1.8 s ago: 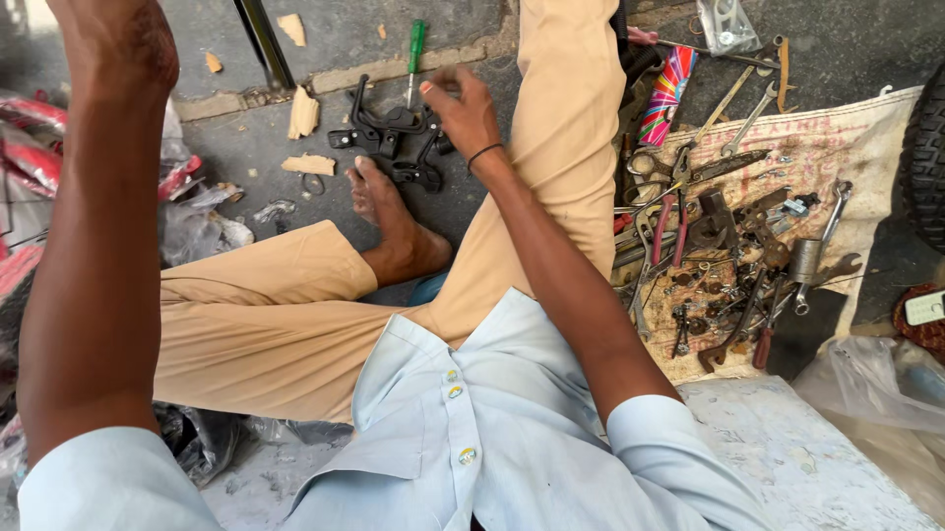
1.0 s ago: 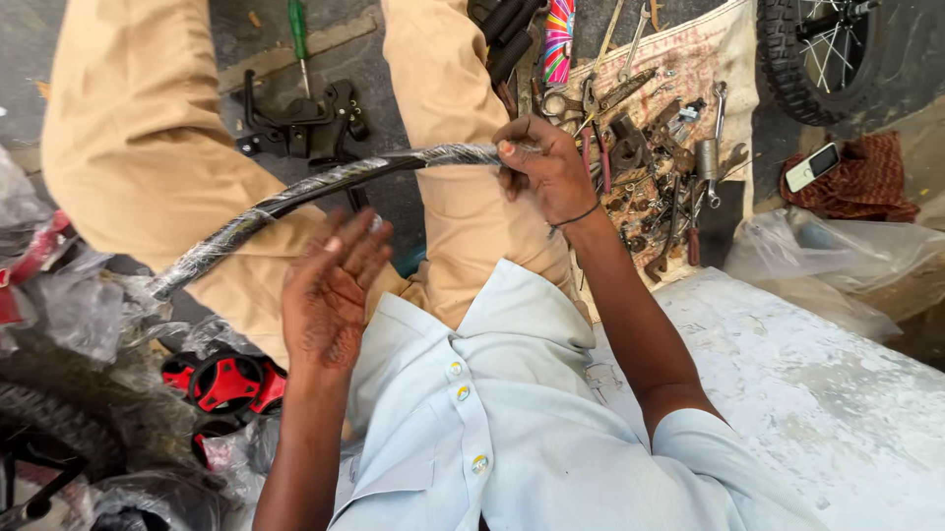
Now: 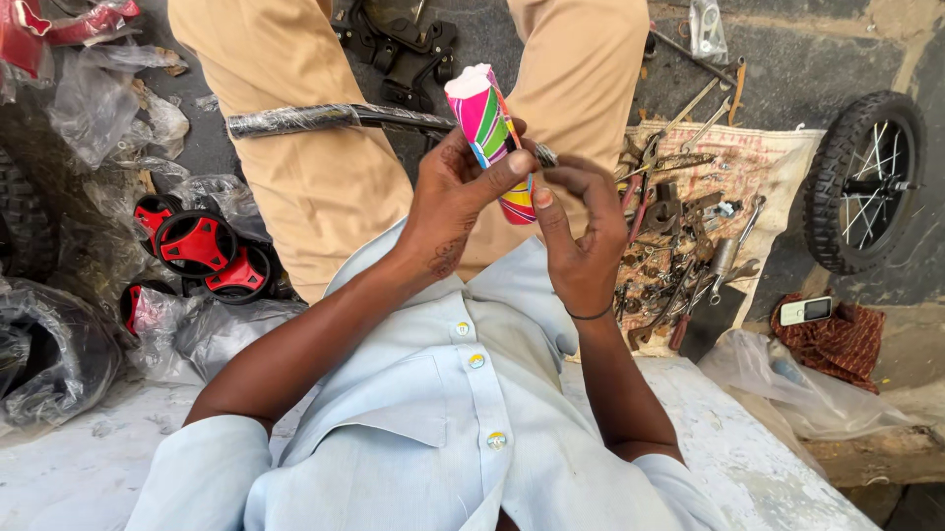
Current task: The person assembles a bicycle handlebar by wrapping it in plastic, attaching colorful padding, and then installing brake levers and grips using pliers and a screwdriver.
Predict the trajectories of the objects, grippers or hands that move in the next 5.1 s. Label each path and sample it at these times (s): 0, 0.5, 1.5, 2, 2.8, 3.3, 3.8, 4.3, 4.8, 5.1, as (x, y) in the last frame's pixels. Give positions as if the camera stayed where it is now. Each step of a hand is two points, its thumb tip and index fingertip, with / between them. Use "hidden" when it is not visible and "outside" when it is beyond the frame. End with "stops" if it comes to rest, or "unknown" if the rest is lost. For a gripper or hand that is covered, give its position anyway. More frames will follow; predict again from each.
colorful cartoon-print pad cover: (492, 145) (487, 190) (373, 216) (441, 282) (452, 273) (447, 270) (433, 282) (459, 205) (448, 201) (445, 198)
white foam tube: (472, 83) (480, 121) (515, 207) (484, 183) (476, 170) (471, 170) (488, 185) (442, 121) (453, 124) (455, 117)
left hand: (523, 158)/(522, 127) (502, 198)/(499, 185) (371, 79)/(419, 144) (492, 206)/(489, 146) (484, 193)/(476, 154) (484, 196)/(483, 156) (482, 214)/(477, 182) (453, 125)/(454, 124) (416, 113)/(440, 120) (415, 107)/(436, 118)
right hand: (554, 192)/(566, 166) (523, 183)/(525, 182) (481, 246)/(509, 193) (479, 210)/(505, 165) (478, 209)/(503, 178) (475, 210)/(501, 169) (511, 207)/(509, 158) (466, 122)/(470, 106) (468, 114)/(477, 95) (460, 139)/(469, 111)

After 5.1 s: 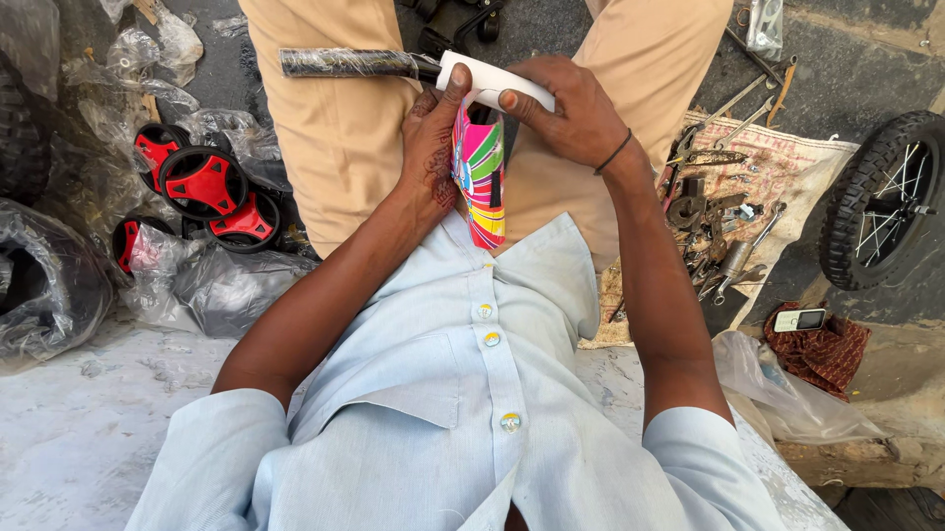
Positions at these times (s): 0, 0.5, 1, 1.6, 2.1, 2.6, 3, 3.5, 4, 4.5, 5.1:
colorful cartoon-print pad cover: (480, 174) (465, 169) (459, 167) (515, 89) (461, 100) (508, 98) (503, 90) (507, 102) (499, 96) (503, 106) (501, 108)
left hand: (455, 68)/(473, 82) (414, 68)/(463, 88) (356, 60)/(419, 117) (479, 42)/(473, 31) (497, 17)/outside (453, 99)/(460, 99) (479, 115)/(470, 108) (491, 126)/(485, 122) (485, 122)/(488, 131) (505, 117)/(502, 111) (491, 134)/(488, 121)
right hand: (500, 110)/(512, 80) (499, 120)/(517, 70) (476, 211)/(485, 143) (540, 168)/(530, 161) (466, 121)/(479, 65) (481, 58)/(502, 110) (495, 5)/(477, 54) (500, 87)/(494, 72) (515, 39)/(506, 66) (519, 107)/(531, 79) (510, 126)/(521, 61)

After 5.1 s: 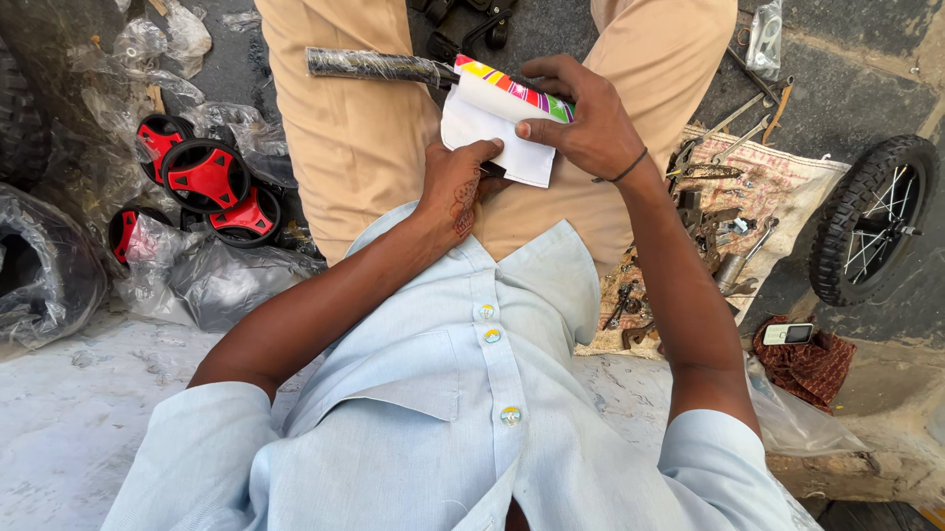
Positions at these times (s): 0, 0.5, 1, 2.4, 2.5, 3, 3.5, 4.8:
black bicycle handlebar in clear plastic wrap: (493, 93) (493, 93) (493, 93) (493, 93) (493, 93) (505, 102) (510, 94) (510, 61)
colorful cartoon-print pad cover: (506, 115) (507, 117) (508, 109) (509, 96) (512, 101) (507, 101) (505, 93) (484, 70)
left hand: (496, 140)/(493, 127) (505, 154)/(511, 157) (500, 136)/(507, 144) (508, 95)/(516, 134) (510, 87)/(511, 131) (458, 86)/(467, 125) (475, 85)/(482, 109) (434, 7)/(476, 23)
right hand: (515, 132)/(528, 70) (547, 113)/(538, 95) (527, 120)/(529, 82) (524, 127)/(535, 98) (534, 136)/(532, 95) (508, 128)/(527, 94) (507, 105)/(538, 95) (680, 260)/(651, 171)

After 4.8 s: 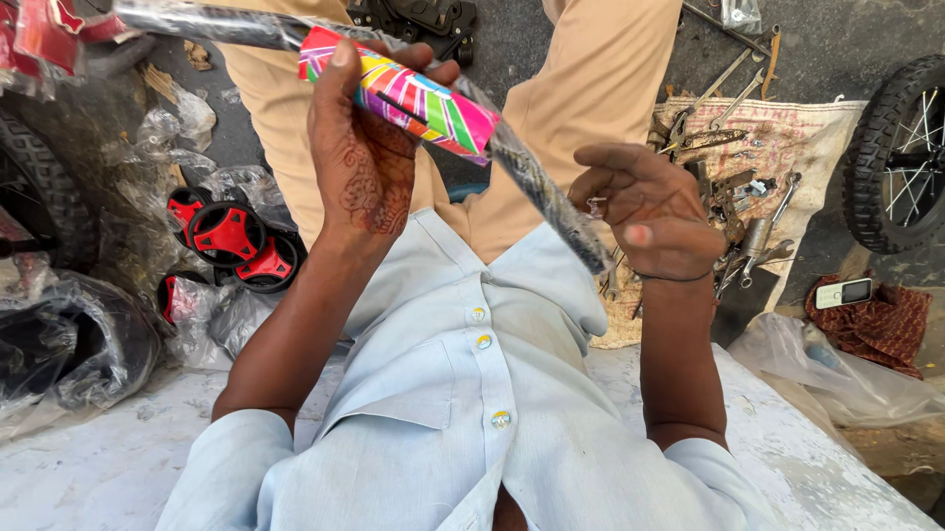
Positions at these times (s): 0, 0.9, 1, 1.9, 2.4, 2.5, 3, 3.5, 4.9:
black bicycle handlebar in clear plastic wrap: (406, 86) (303, 122) (297, 125) (275, 104) (297, 126) (301, 131) (291, 127) (283, 190) outside
colorful cartoon-print pad cover: (402, 96) (272, 178) (271, 193) (295, 146) (255, 205) (265, 214) (249, 197) (251, 286) outside
left hand: (336, 54)/(386, 56) (289, 96)/(274, 57) (279, 93)/(270, 68) (286, 109)/(318, 122) (265, 69)/(296, 78) (248, 78)/(281, 85) (254, 72)/(290, 86) (237, 174)/(266, 151) outside
right hand: (627, 230)/(588, 150) (532, 210)/(527, 165) (566, 180)/(582, 137) (572, 197)/(558, 213) (532, 123)/(549, 99) (619, 89)/(553, 102) (640, 147)/(555, 107) (541, 196)/(531, 209) (476, 51)/outside

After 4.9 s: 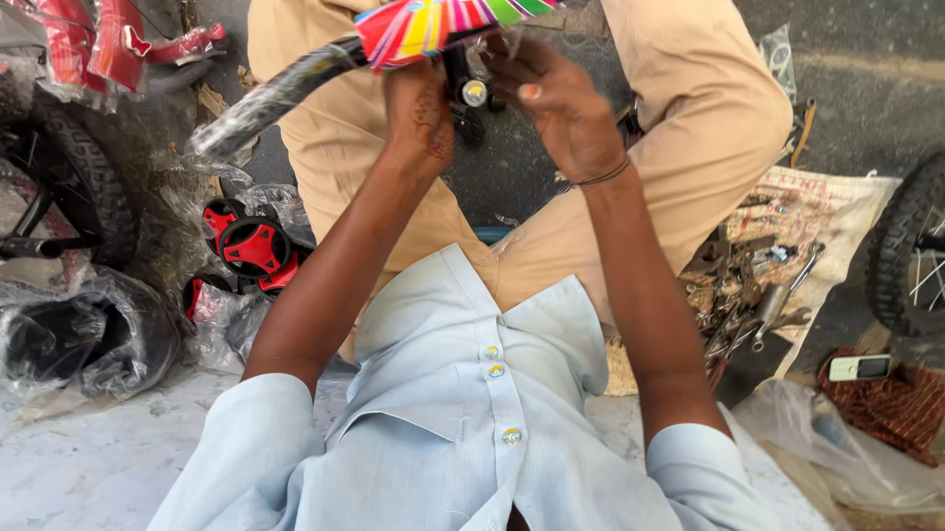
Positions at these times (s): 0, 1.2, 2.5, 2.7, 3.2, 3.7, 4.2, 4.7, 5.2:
black bicycle handlebar in clear plastic wrap: (428, 37) (602, 72) (642, 74) (630, 67) (632, 61) (642, 84) (629, 73) (683, 64) (655, 73)
colorful cartoon-print pad cover: (450, 22) (651, 108) (639, 73) (615, 71) (643, 71) (640, 99) (651, 86) (709, 91) (672, 118)
left hand: (433, 31)/(442, 21) (435, 163)/(430, 113) (486, 118)/(503, 110) (430, 139)/(445, 135) (297, 110)/(281, 86) (524, 115)/(520, 111) (521, 66)/(518, 74) (39, 10)/(57, 2) (416, 23)/(415, 68)
right hand: (530, 96)/(509, 48) (591, 87)/(617, 69) (604, 67)/(598, 70) (590, 66)/(590, 70) (590, 62)/(580, 72) (600, 78)/(593, 81) (595, 78)/(594, 80) (649, 71)/(646, 74) (647, 86)/(648, 86)

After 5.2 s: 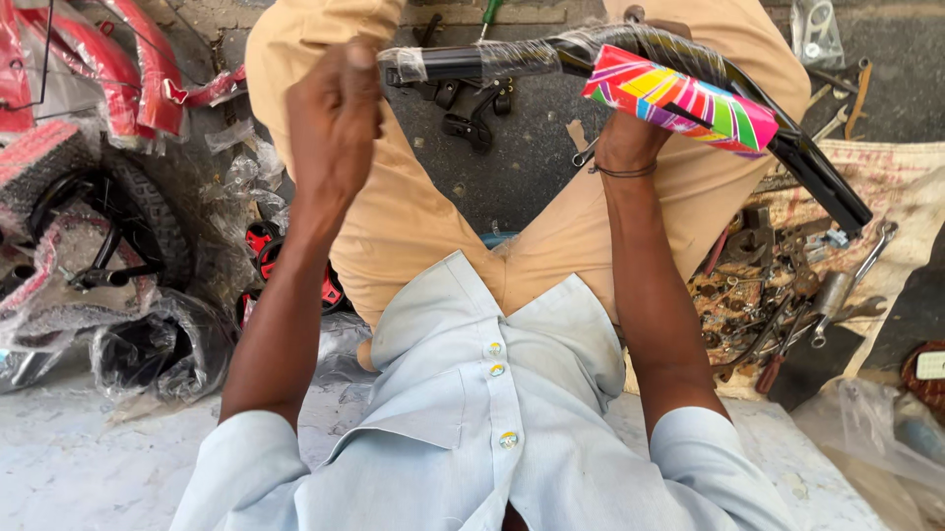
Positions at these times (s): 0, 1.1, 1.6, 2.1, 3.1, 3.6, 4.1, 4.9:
black bicycle handlebar in clear plastic wrap: (657, 56) (649, 87) (643, 79) (643, 86) (635, 113) (622, 80) (612, 83) (669, 75)
colorful cartoon-print pad cover: (681, 102) (659, 143) (656, 129) (650, 154) (629, 182) (635, 137) (634, 136) (701, 108)
left hand: (359, 60)/(377, 97) (396, 103)/(404, 67) (374, 96)/(385, 65) (369, 111)/(387, 100) (402, 178)/(417, 174) (377, 114)/(375, 84) (345, 71)/(346, 76) (515, 127)/(497, 121)
right hand: (648, 71)/(652, 71) (610, 81)/(625, 66) (606, 68)/(621, 54) (601, 61)/(623, 59) (565, 86)/(581, 82) (596, 94)/(602, 78) (593, 107)/(607, 90) (653, 80)/(654, 74)

